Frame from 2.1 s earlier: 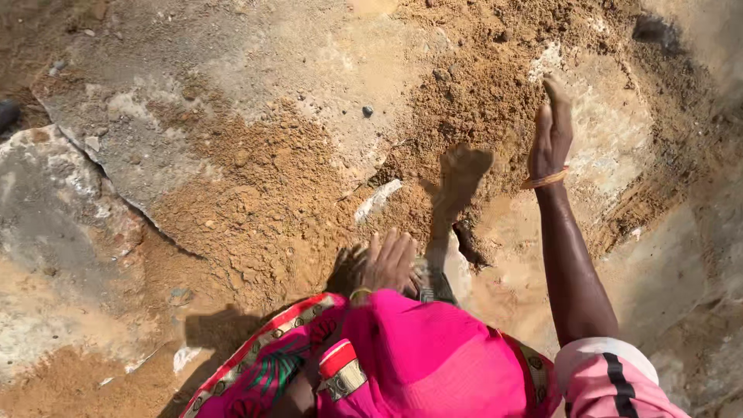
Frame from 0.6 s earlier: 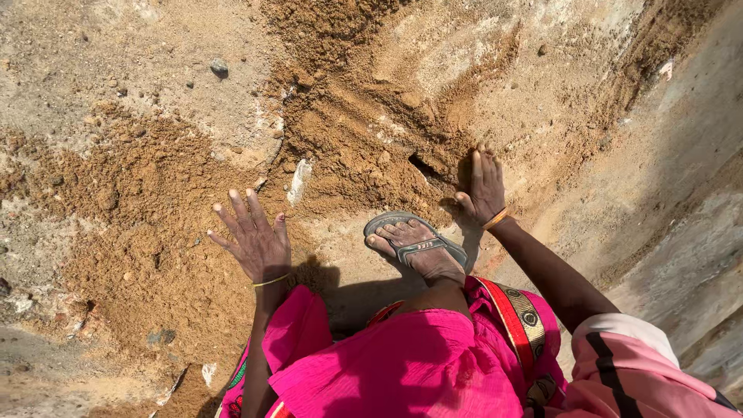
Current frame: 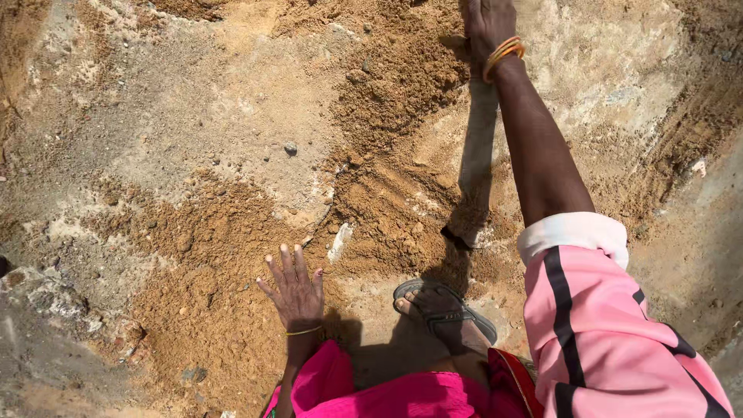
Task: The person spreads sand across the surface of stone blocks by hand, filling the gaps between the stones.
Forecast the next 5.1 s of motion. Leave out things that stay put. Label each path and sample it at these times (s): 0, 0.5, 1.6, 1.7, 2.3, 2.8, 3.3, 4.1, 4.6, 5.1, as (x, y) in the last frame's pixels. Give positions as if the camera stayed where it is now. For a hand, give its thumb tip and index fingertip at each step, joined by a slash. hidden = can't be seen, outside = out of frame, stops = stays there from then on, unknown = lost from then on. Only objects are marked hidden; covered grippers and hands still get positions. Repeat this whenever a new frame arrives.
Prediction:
loose brown sand: (401, 81) (381, 166) (400, 196) (400, 196) (400, 195) (378, 156) (361, 160) (351, 153) (326, 230) (351, 221)
left hand: (318, 272)/(296, 248) (319, 268)/(295, 246) (319, 267)/(295, 245) (320, 265)/(297, 243) (322, 263)/(297, 242) (319, 266)/(296, 244) (318, 272)/(294, 248) (318, 269)/(294, 247) (320, 265)/(295, 241) (262, 359)/(217, 355)
right hand: (463, 1)/outside (390, 182)/(367, 175) (399, 275)/(387, 250) (410, 259)/(401, 233) (449, 229)/(480, 190) (374, 211)/(384, 162) (350, 205)/(356, 148) (358, 104)/(389, 70) (313, 212)/(307, 164) (467, 269)/(451, 215)

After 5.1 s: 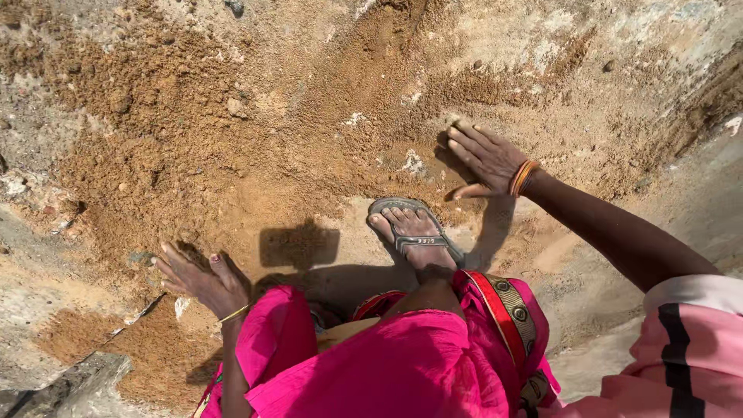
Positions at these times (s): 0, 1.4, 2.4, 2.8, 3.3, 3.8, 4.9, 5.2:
loose brown sand: (337, 116) (180, 184) (168, 232) (185, 168) (153, 193) (185, 131) (141, 104) (126, 119)
left hand: (215, 248)/(165, 236) (291, 257)/(250, 258) (169, 322)/(153, 321) (241, 282)/(214, 287) (235, 286)/(208, 290) (87, 224)/(45, 227) (84, 218)/(45, 219) (84, 218)/(45, 220)
right hand: (454, 194)/(451, 132) (249, 225)/(218, 172) (222, 302)/(199, 291) (269, 245)/(249, 228) (85, 181)/(101, 174) (220, 132)/(257, 74) outside (63, 31)/outside

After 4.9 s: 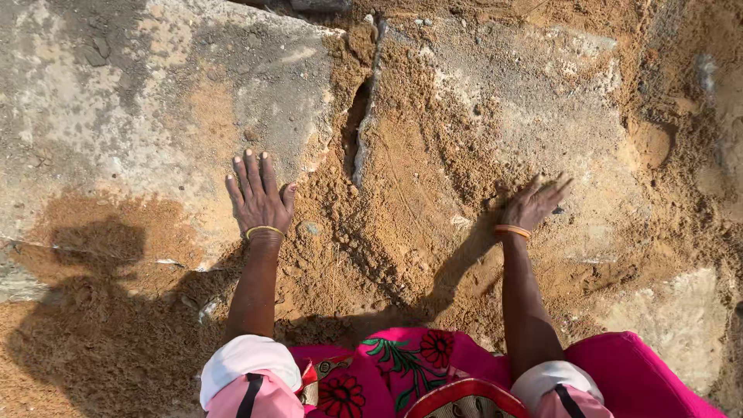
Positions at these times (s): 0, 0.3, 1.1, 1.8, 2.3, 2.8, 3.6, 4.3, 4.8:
loose brown sand: (412, 174) (409, 176) (376, 229) (362, 253) (359, 260) (322, 215) (343, 175) (327, 216) (339, 241)
left hand: (291, 182)/(263, 153) (291, 182)/(262, 153) (292, 182)/(263, 155) (285, 192)/(264, 162) (252, 207)/(230, 179) (236, 202)/(200, 178) (237, 206)/(205, 182) (236, 207)/(209, 182) (232, 200)/(203, 176)
right hand: (535, 169)/(562, 163) (477, 141)/(503, 118) (462, 195)/(479, 162) (444, 273)/(464, 237) (432, 289)/(465, 272) (333, 136)/(367, 110) (400, 103)/(441, 97) (363, 171)/(368, 133) (475, 237)/(510, 222)

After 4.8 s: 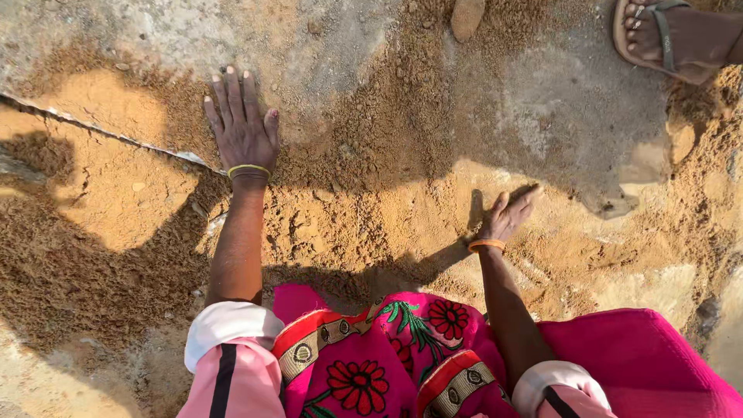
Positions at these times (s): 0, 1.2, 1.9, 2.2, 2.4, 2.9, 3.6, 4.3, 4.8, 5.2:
loose brown sand: (360, 186) (173, 188) (83, 199) (99, 161) (101, 188) (127, 174) (119, 146) (132, 134) (199, 165) (339, 156)
left hand: (274, 107)/(245, 73) (247, 221)/(252, 198) (85, 197)/(59, 245) (3, 118)/outside (53, 309)/(45, 362) (92, 179)/(31, 192) (3, 95)/outside (23, 86)/outside (239, 179)/(185, 179) (423, 198)/(402, 163)
right hand: (507, 200)/(540, 193) (231, 212)/(226, 168) (309, 173)/(323, 129) (306, 185)/(315, 140) (309, 186)/(321, 140) (314, 180)/(325, 138) (315, 180)/(323, 142) (317, 179)/(324, 142) (331, 180)/(336, 141) (465, 237)/(492, 217)

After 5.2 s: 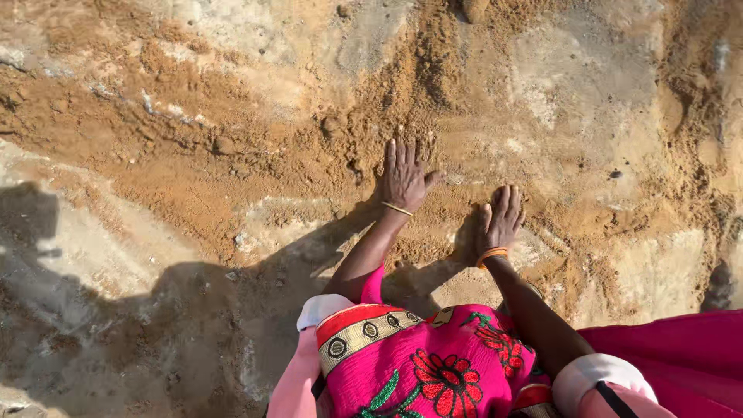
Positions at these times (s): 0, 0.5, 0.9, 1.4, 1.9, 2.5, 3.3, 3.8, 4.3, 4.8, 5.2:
loose brown sand: (360, 139) (411, 129) (367, 142) (370, 142) (378, 128) (382, 116) (379, 130) (374, 108) (394, 99) (385, 110) (369, 139)
thin dry twig: (362, 168) (362, 168) (362, 168) (362, 168) (374, 186) (317, 169) (152, 237) outside outside outside hidden
left hand: (443, 171)/(419, 143) (401, 214)/(403, 167) (369, 205)/(373, 193) (367, 180)/(362, 162) (353, 168)/(352, 164) (304, 180)/(274, 162) (120, 253)/(100, 259) (283, 162)/(251, 146) (304, 96)/(269, 74) (254, 141)/(213, 128) (217, 149)/(176, 143)
right hand: (486, 207)/(509, 186) (471, 210)/(498, 197) (463, 207)/(492, 193) (473, 205)/(497, 191) (472, 203)/(501, 190) (326, 153)/(354, 120) (383, 177)/(396, 143) (357, 108)/(361, 69) (393, 66)/(405, 33) (345, 158)/(363, 116) (406, 187)/(436, 156)

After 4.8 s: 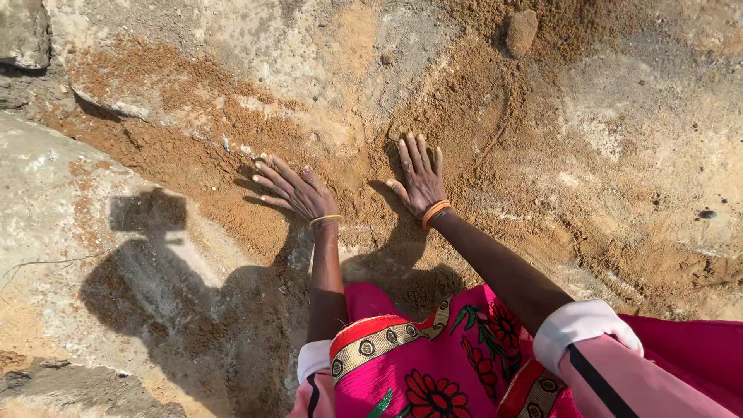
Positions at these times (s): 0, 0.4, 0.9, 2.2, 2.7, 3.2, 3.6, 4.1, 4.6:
loose brown sand: (430, 134) (413, 161) (411, 184) (613, 251) (614, 250) (588, 234) (687, 256) (650, 261) outside
left hand: (305, 164)/(272, 152) (277, 168)/(244, 164) (264, 172)/(236, 167) unknown
right hand: (389, 180)/(408, 138) (448, 210)/(483, 179) (366, 327)/(355, 292) (660, 322)/(668, 306) (650, 332)/(655, 315) (502, 240)/(508, 209) (700, 342)/(670, 299) (643, 376)/(624, 345) (726, 304)/outside

